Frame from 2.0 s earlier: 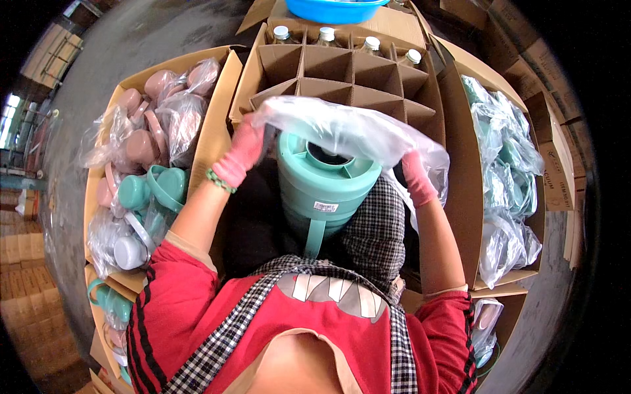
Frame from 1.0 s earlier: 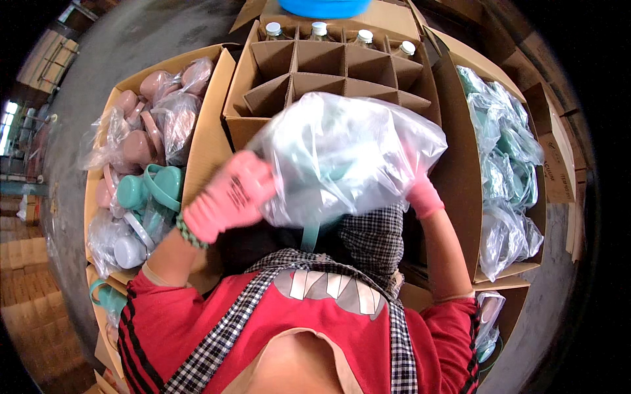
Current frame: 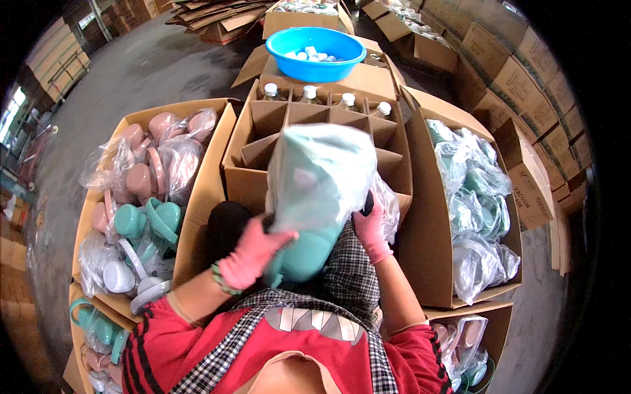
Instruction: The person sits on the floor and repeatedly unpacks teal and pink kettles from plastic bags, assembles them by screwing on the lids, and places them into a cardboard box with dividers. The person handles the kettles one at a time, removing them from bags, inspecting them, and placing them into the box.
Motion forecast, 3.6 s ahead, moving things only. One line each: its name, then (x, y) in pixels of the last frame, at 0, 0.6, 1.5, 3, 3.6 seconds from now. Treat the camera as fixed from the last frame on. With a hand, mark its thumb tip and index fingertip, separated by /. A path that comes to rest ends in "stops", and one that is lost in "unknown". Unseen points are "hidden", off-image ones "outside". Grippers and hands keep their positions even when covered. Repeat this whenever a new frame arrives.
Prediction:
teal kettle: (314, 212) (314, 183) (305, 130) (478, 277) (347, 234)
clear plastic bag: (323, 175) (318, 159) (366, 151) (376, 258) (313, 224)
left hand: (295, 231)/(294, 219) (263, 245)/(257, 219) (223, 192)/(268, 161) (465, 256)/(494, 214) (307, 313)/(313, 277)
right hand: (354, 207)/(361, 187) (387, 225)/(388, 191) (378, 140)/(387, 120) (388, 287)/(397, 267) (349, 274)/(344, 270)

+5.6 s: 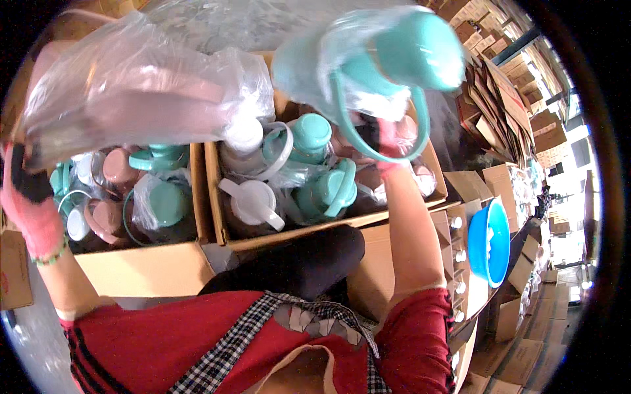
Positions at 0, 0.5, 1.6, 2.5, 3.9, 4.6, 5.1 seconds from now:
teal kettle: (365, 64) (322, 84) hidden (321, 107) stops
clear plastic bag: (320, 69) (302, 91) hidden (306, 120) stops
pink kettle: (133, 98) (159, 100) (489, 237) (369, 341) (373, 344) (365, 343) (416, 342)
clear plastic bag: (148, 89) (150, 88) (468, 283) (321, 324) (343, 334) (378, 309) (373, 305)
left hand: (33, 151)/(25, 130) (37, 184)/(28, 164) unknown
right hand: (355, 110)/(347, 112) (306, 97)/(299, 101) (437, 319)/(467, 295) (364, 371)/(374, 366) outside (408, 383)/(436, 373) outside

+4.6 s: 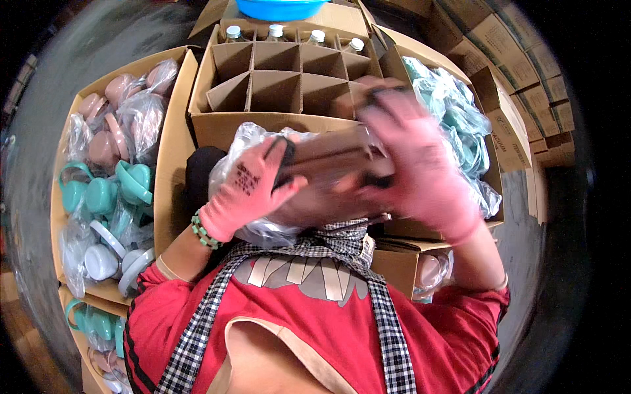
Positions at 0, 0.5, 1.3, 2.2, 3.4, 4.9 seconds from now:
pink kettle: (320, 177) (345, 111) (287, 156) (283, 151) (273, 159) (293, 144)
clear plastic bag: (246, 172) (251, 170) (259, 224) (259, 225) (247, 216) (247, 216)
round pink kettle base lid: hidden (268, 51) (300, 103) (295, 106) (276, 110) (269, 58)
left hand: (302, 187)/(288, 144) (211, 170)/(207, 168) (249, 211)/(238, 190) (249, 202)/(254, 207) (234, 91)/(245, 84) (227, 115)/(191, 77)
right hand: (370, 162)/(369, 115) (446, 111)/(450, 89) (286, 221)/(285, 205) (288, 221)/(287, 208) (318, 116)/(320, 96) (318, 120)/(355, 55)

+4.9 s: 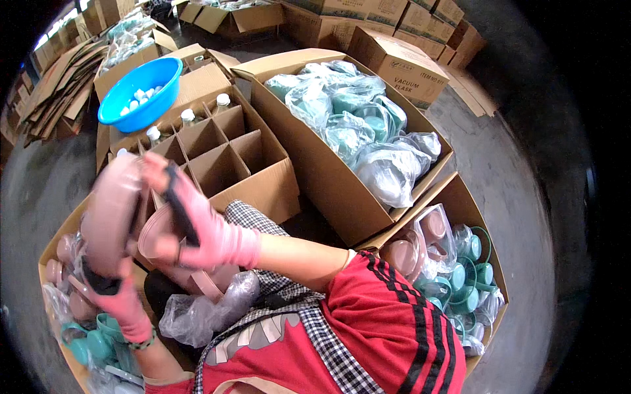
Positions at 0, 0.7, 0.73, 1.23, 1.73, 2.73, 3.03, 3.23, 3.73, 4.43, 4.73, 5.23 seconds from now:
pink kettle: (192, 258) (192, 258) (192, 258) (192, 258) (192, 258) (192, 258) (192, 258) (192, 258) (192, 258) (192, 258) (170, 248) (181, 249)
round pink kettle base lid: (113, 215) (145, 225) (140, 224) (104, 172) (150, 170) (158, 178) (154, 171) (147, 176) (81, 223) (133, 259) (138, 272) (135, 273)
silver glass flask liner: (223, 105) (223, 105) (223, 105) (223, 105) (223, 105) (228, 111) (222, 106) (215, 89) (116, 144) (158, 196) (169, 222) (177, 221)
left hand: (126, 261)/(89, 249) (175, 273)/(124, 268) (175, 274)/(125, 269) (89, 198)/(92, 188) (138, 188)/(145, 180) (140, 197)/(148, 191) (153, 192)/(150, 187) (150, 191)/(145, 186) (91, 183)/(102, 168) (129, 228)/(139, 218) (134, 230)/(143, 219) (136, 236)/(147, 223)
right hand: (160, 244)/(145, 179) (154, 231)/(149, 185) (155, 237)/(156, 174) (201, 135)/(194, 154) (158, 134)/(142, 122) (229, 111)/(233, 103) (226, 98)/(236, 86) (233, 71)/(243, 56) (216, 133)/(213, 126) (186, 193)/(179, 157) (201, 223)/(173, 201) (208, 224)/(181, 205)

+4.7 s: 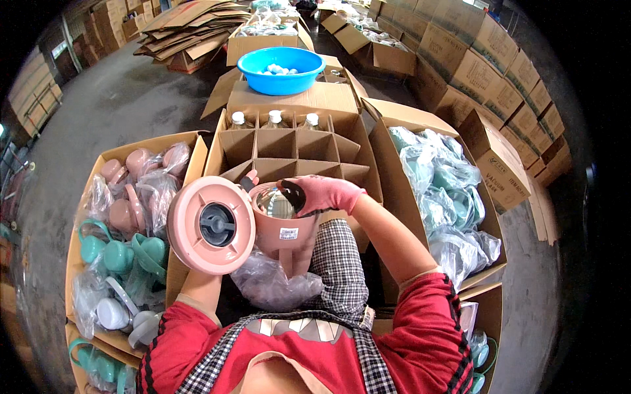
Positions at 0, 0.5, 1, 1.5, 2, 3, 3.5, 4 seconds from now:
round pink kettle base lid: (212, 225) (210, 224) (210, 214) (208, 216) (224, 159) (268, 149) (282, 187) (286, 188)
left hand: (233, 188)/(244, 184) (234, 195)/(246, 190) (237, 181)/(249, 178) (237, 182)/(249, 178) (186, 162)/(195, 149) (263, 187)/(250, 145) (258, 174)/(258, 161) (263, 172)/(263, 177)
right hand: (298, 218)/(281, 185) (301, 222)/(284, 192) (281, 221)/(285, 190) (279, 227)/(271, 191) (276, 175)/(269, 173) (332, 129)/(306, 141) (317, 170)/(302, 164) (316, 174)/(298, 169)

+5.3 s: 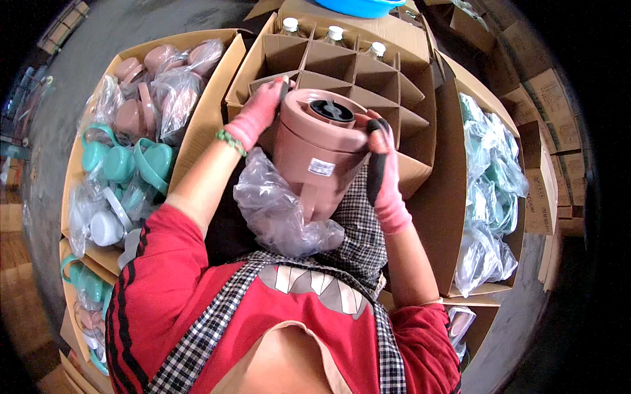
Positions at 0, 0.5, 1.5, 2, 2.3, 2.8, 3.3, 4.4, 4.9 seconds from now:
pink kettle: (319, 163) (334, 177) (317, 172) (320, 169) (334, 174) (329, 167) (330, 165) (319, 183) (297, 232)
clear plastic bag: (278, 212) (278, 212) (278, 212) (278, 212) (278, 212) (278, 212) (278, 212) (112, 81) (359, 153)
round pink kettle base lid: (327, 116) (350, 128) (332, 121) (344, 128) (353, 143) (353, 136) (353, 127) (347, 116) (319, 92)
left hand: (288, 80)/(298, 83) (366, 127)/(350, 116) (337, 110)/(324, 112) (310, 86)/(338, 108) (319, 99)/(336, 109) (324, 94)/(345, 110) (309, 91)/(337, 108) (88, 79)/(68, 57) (269, 275)/(287, 223)
right hand: (374, 129)/(364, 114) (394, 103)/(374, 100) (380, 120)/(364, 117) (369, 125)/(372, 103) (349, 128)/(367, 125) (350, 130)/(362, 126) (336, 226)/(345, 225) (331, 233)/(339, 211) (459, 182)/(445, 159)

